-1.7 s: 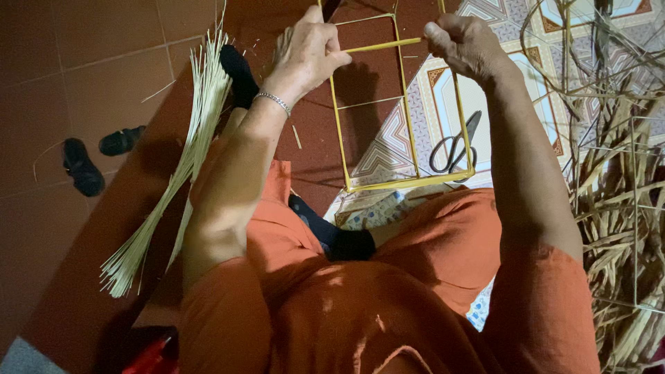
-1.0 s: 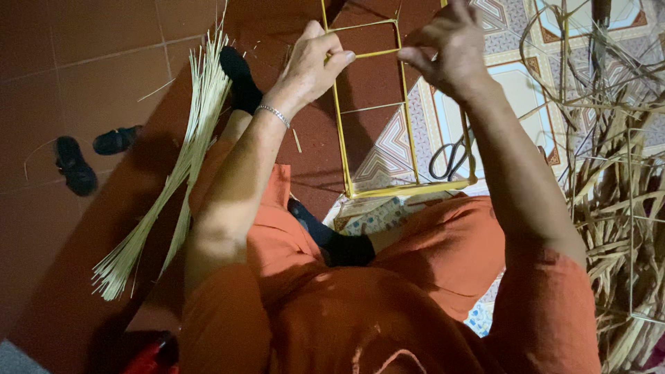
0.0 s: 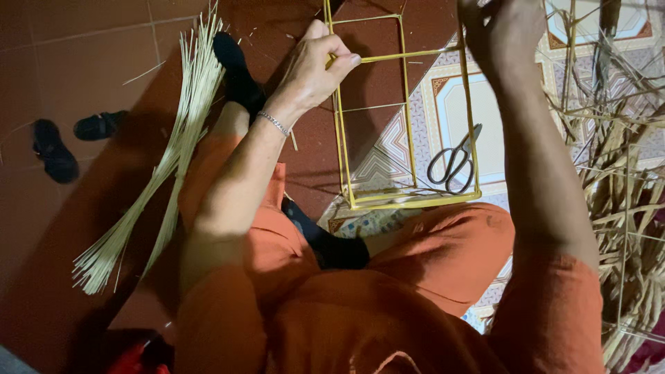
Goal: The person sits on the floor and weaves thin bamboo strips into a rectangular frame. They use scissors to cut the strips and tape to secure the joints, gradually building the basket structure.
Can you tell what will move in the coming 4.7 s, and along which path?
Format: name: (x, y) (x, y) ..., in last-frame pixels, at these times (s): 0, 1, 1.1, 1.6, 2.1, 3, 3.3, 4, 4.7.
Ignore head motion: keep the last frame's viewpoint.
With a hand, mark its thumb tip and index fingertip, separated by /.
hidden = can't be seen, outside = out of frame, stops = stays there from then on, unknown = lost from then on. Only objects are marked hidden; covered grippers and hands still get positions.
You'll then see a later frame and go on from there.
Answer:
yellow-taped rectangular frame: (402, 102) (402, 97) (402, 96) (400, 97) (390, 121) (390, 126) (399, 122) stops
roll of yellow tape: hidden (308, 88) (309, 95) (338, 91) (403, 92) (303, 93) (286, 92) (288, 100) (267, 87)
left hand: (358, 61)/(343, 58) (290, 67)/(298, 78) (302, 73)/(308, 81) (321, 73)/(323, 102) (394, 75)/(403, 87) (322, 75)/(306, 80) (319, 87)/(288, 86) (319, 87)/(292, 78) (332, 94)/(320, 86)
right hand: (470, 12)/(476, 3) (342, 52)/(358, 55) (341, 51)/(358, 54) (411, 22)/(418, 29) (473, 80)/(472, 90) (467, 93)/(482, 78) (474, 93)/(485, 84) (474, 95)/(485, 84) (456, 106)/(463, 105)

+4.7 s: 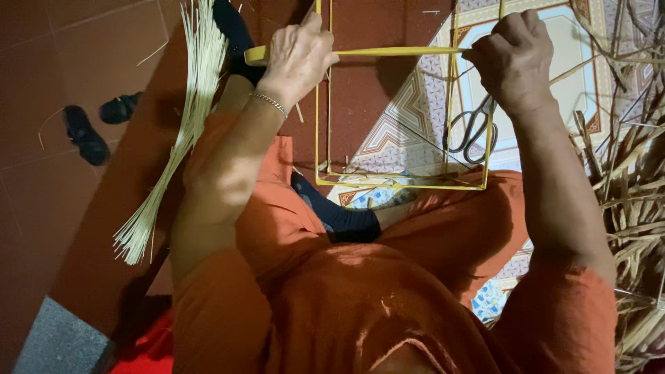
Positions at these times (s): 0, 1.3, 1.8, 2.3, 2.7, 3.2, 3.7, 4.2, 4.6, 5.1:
yellow-taped rectangular frame: (405, 83) (407, 80) (407, 82) (411, 76) (410, 76) (419, 68) (423, 61) (423, 52) (421, 41) (418, 47)
roll of yellow tape: (265, 56) (265, 74) (268, 75) (302, 85) (300, 86) hidden hidden hidden hidden hidden
left hand: (335, 58)/(321, 50) (332, 58)/(325, 53) (337, 59)/(323, 55) (332, 59)/(319, 11) (315, 52)/(323, 47) (317, 57)/(318, 59) (331, 60)/(324, 64) (337, 62)/(335, 57) stops
right hand: (476, 60)/(483, 58) (474, 55)/(484, 58) (476, 52)/(486, 52) (484, 48)/(495, 60) (462, 63)/(483, 11) (329, 44)/(335, 44) (328, 13)/(337, 20) outside/(315, 2) outside outside

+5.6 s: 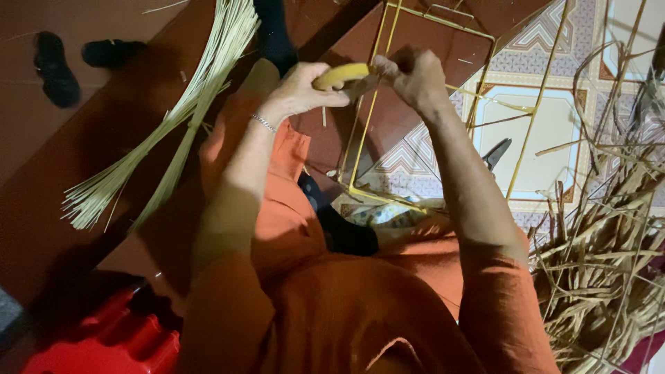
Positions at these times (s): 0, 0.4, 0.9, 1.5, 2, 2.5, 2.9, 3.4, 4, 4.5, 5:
yellow-taped rectangular frame: (449, 104) (418, 109) (445, 123) (458, 134) (457, 129) (465, 133) (460, 125) (459, 117) (458, 107) (465, 99) (465, 87)
roll of yellow tape: (342, 78) (394, 30) (539, 68) (426, 80) (360, 87) (344, 79) (330, 74) (349, 65) (370, 55) (390, 59) (382, 57)
black scissors: (494, 158) (494, 158) (494, 158) (494, 158) (494, 158) (494, 158) (494, 158) (494, 158) (476, 166) (479, 170) (577, 194)
left hand: (345, 99)/(340, 87) (366, 45)/(376, 22) (550, 48)/(512, 69) (429, 64)/(404, 38) (412, 74)/(379, 48) (410, 68)/(408, 60) (416, 70)/(407, 65) unknown
right hand: (379, 63)/(389, 67) (456, 35)/(458, 47) (523, 81)/(516, 82) (524, 81)/(517, 85) (529, 82)/(519, 81) (527, 88)/(547, 79) (526, 86)/(530, 90) (584, 111)/(573, 111) (453, 173)/(474, 171) (459, 176)/(476, 176) (569, 180)/(577, 181)

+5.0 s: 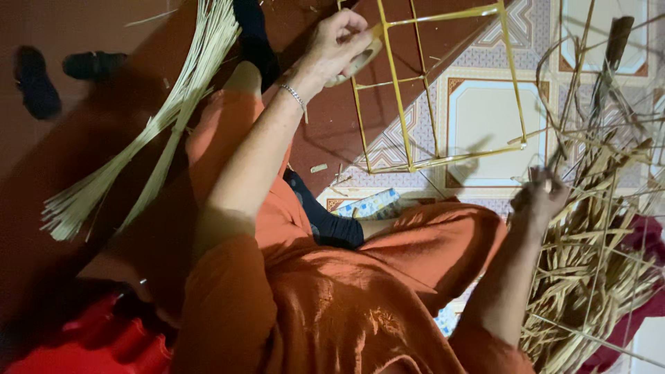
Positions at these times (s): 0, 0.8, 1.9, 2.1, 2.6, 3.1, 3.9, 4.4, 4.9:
yellow-taped rectangular frame: (434, 78) (432, 73) (432, 73) (432, 73) (432, 73) (432, 73) (432, 73) (431, 66) (429, 60)
roll of yellow tape: (356, 54) (358, 61) (365, 65) (363, 67) (345, 97) (345, 79) (334, 123) (303, 148) (301, 149)
black scissors: (545, 175) (410, 81) (405, 75) (403, 79) (535, 118) (524, 172) (471, 171) stops
left hand: (368, 37)/(364, 30) (378, 25)/(378, 28) (379, 32)/(374, 33) (378, 34)/(375, 37) (373, 81)/(364, 82) (378, 49)/(368, 49) (359, 108)/(358, 108) (318, 133)/(315, 133) (312, 135)/(312, 135)
right hand: (539, 163)/(547, 165) (436, 37)/(406, 80) (405, 28)/(396, 71) (399, 39)/(396, 80) (600, 110)/(521, 107) (525, 156)/(521, 160) (541, 80)/(536, 79) unknown

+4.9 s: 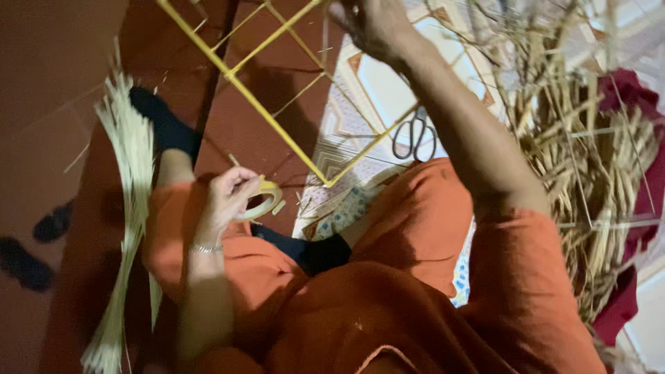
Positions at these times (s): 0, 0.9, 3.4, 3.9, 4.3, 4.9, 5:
yellow-taped rectangular frame: (312, 62) (347, 17) hidden hidden hidden hidden hidden
roll of yellow tape: (256, 199) (253, 198) (221, 199) (240, 188) (232, 140) (255, 172) (265, 176)
bare thin rectangular frame: (577, 135) (577, 135) hidden hidden hidden (343, 111) (352, 119)
left hand: (257, 182)/(258, 182) (253, 176)/(254, 176) (200, 168)/(198, 166) (232, 156)/(230, 154) (233, 103)/(229, 112) (250, 145)/(253, 145) (266, 151)/(266, 150)
right hand: (340, 20)/outside (483, 38)/(463, 45) unknown

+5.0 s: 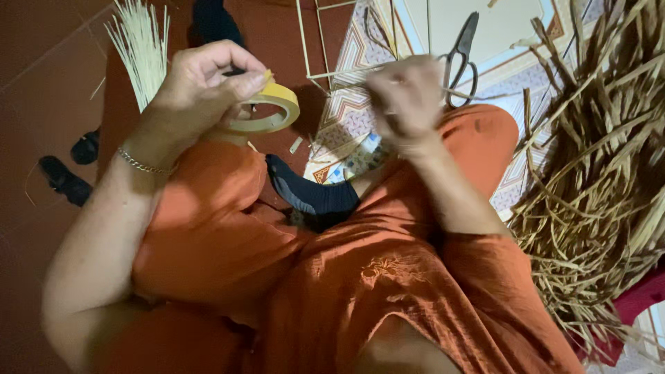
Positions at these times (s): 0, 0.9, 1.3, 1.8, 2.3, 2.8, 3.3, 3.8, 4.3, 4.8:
roll of yellow tape: (262, 108) (300, 88) (309, 111) (331, 125) (316, 134) (296, 145) hidden hidden hidden hidden
loose dried straw strand: (387, 39) (498, 52) (534, 45) (528, 43) stops
left hand: (261, 78)/(264, 78) (313, 64)/(310, 64) (333, 86)/(333, 89) (343, 124)/(350, 115) (350, 145)/(362, 108) (315, 151)/(325, 137) (330, 108)/(314, 112) (317, 103)/(313, 108) (306, 94)/(275, 94) (304, 83)/(290, 66)
right hand: (379, 76)/(375, 76) (459, 57)/(465, 53) (539, 69)/(563, 63) (366, 121)/(367, 101) (378, 114)/(379, 112) (406, 108)/(408, 109) (427, 75)/(430, 78) (428, 69)/(435, 71) (435, 64)/(444, 69) (434, 64)/(449, 63)

